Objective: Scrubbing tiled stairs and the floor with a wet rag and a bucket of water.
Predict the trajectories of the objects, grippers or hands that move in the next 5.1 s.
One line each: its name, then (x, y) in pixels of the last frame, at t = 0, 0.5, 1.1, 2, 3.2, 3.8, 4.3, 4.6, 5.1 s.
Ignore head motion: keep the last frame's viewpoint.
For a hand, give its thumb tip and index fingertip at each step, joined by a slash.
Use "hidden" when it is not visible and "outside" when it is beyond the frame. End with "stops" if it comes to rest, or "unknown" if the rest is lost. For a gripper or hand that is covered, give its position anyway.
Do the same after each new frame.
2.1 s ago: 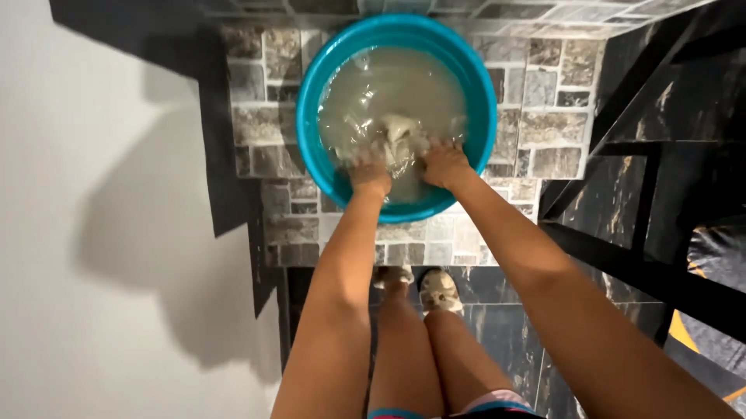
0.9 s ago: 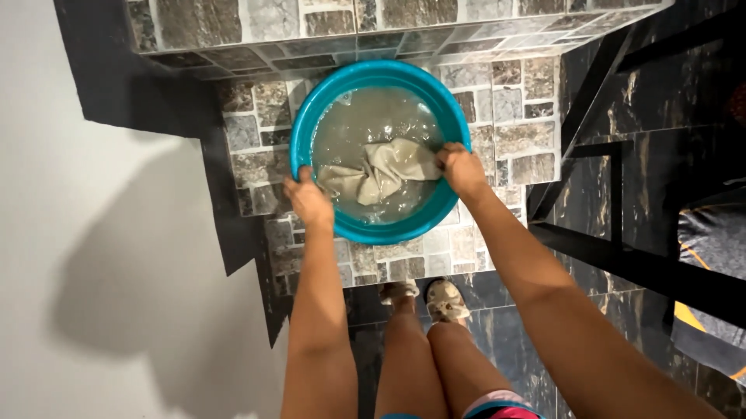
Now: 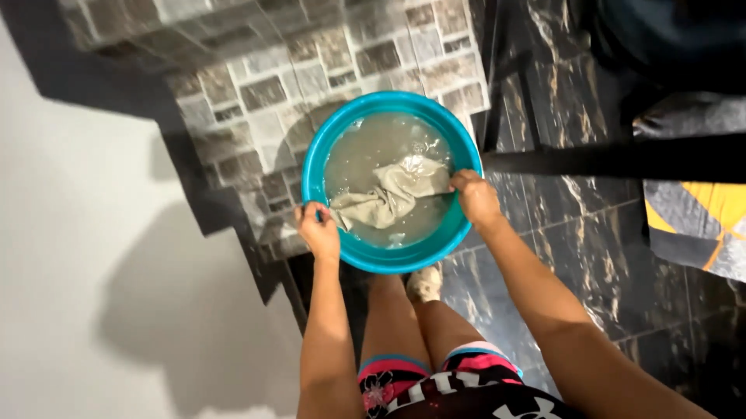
teal plastic basin: (392, 183) (412, 201) (416, 190) stops
beige rag: (390, 194) (412, 210) (413, 206) (436, 200) (426, 189) (417, 193) (452, 222) (686, 308) outside
left hand: (323, 214)/(323, 210) (361, 224)/(361, 223) (385, 220)/(376, 199) (425, 217)/(415, 194) (429, 180)/(424, 181) (421, 184)/(413, 181) (431, 211)/(434, 206) (707, 315)/(692, 271) outside
right hand: (464, 189)/(452, 187) (466, 205)/(458, 205) (436, 209)/(429, 196) (457, 188)/(458, 176) (432, 177)/(421, 177) (416, 184)/(404, 189) (468, 221)/(471, 212) (728, 307)/(722, 297) outside

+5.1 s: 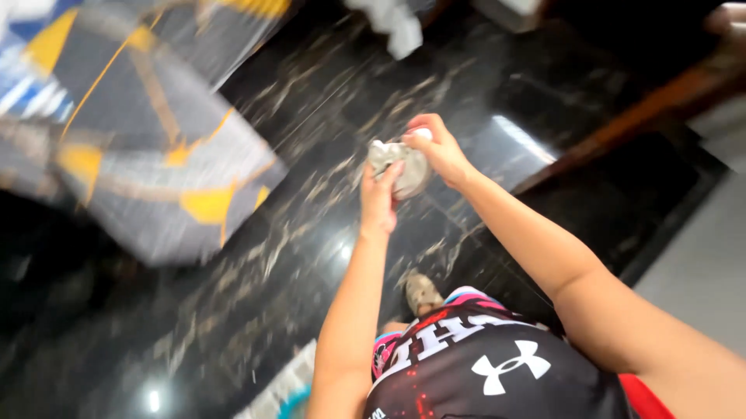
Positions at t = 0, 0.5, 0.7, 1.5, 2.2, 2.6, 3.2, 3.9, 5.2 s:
beige rag: (400, 164) (709, 71) outside outside outside outside outside outside (704, 96)
reddish-brown wooden door: (635, 116) (635, 116) (635, 116) outside outside outside (644, 30) stops
left hand: (399, 166)/(388, 152) (725, 63)/(737, 28) outside outside outside outside outside outside (684, 81)/(710, 73)
right hand: (409, 142)/(411, 127) (743, 65)/outside outside outside outside outside outside outside (743, 111)/outside

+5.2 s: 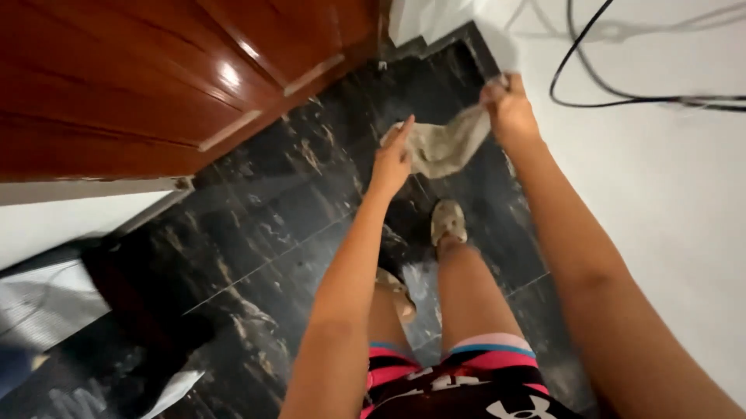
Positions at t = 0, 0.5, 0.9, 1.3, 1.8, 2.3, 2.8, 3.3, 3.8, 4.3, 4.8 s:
beige rag: (441, 143) (409, 127) (408, 131) (444, 96) (416, 92) (335, 180) (461, 100) (370, 99) (332, 129) (297, 203) (302, 156)
left hand: (404, 156)/(408, 121) (380, 153)/(380, 135) (358, 159)/(357, 140) (351, 171)/(345, 150) (323, 194)/(309, 177) (319, 211)/(299, 197) (334, 191)/(320, 174) (326, 192)/(311, 175) (314, 230)/(293, 215) (310, 253)/(286, 245) (278, 222)/(248, 210)
right hand: (485, 104)/(483, 89) (420, 143)/(432, 120) (395, 153)/(397, 131) (405, 124)/(408, 110) (399, 114)/(400, 97) (343, 212)/(331, 200) (450, 115)/(455, 97) (342, 127)/(335, 111) (330, 156)/(323, 141) (313, 223)/(299, 217) (286, 136)/(289, 140)

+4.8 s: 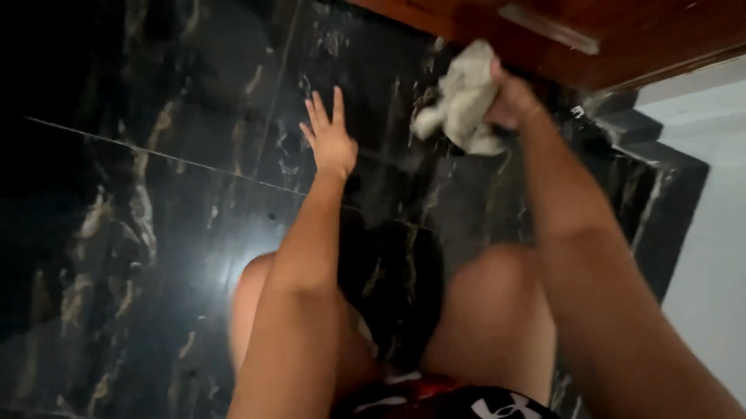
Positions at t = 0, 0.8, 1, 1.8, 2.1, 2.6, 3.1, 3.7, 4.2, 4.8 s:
beige rag: (464, 102) (322, 153) (309, 143) (258, 107) (265, 114) (168, 93) (188, 167) (124, 169) (88, 6) (79, 31)
left hand: (345, 142)/(333, 88) (267, 179)/(231, 148) (246, 216)/(222, 175) (222, 251)/(178, 218) (197, 253)/(144, 225) (129, 211)/(43, 182) (153, 253)/(107, 216) (149, 224)/(90, 216) (149, 234)/(94, 240) (146, 234)/(87, 236)
right hand: (494, 58)/(467, 70) (315, 195)/(289, 177) (318, 164)/(298, 156) (264, 132)/(250, 125) (256, 132)/(256, 116) (140, 40)/(126, 51) (207, 192)/(177, 186) (144, 193)/(114, 191) (88, 19)/(72, 5) (104, 40)/(71, 25)

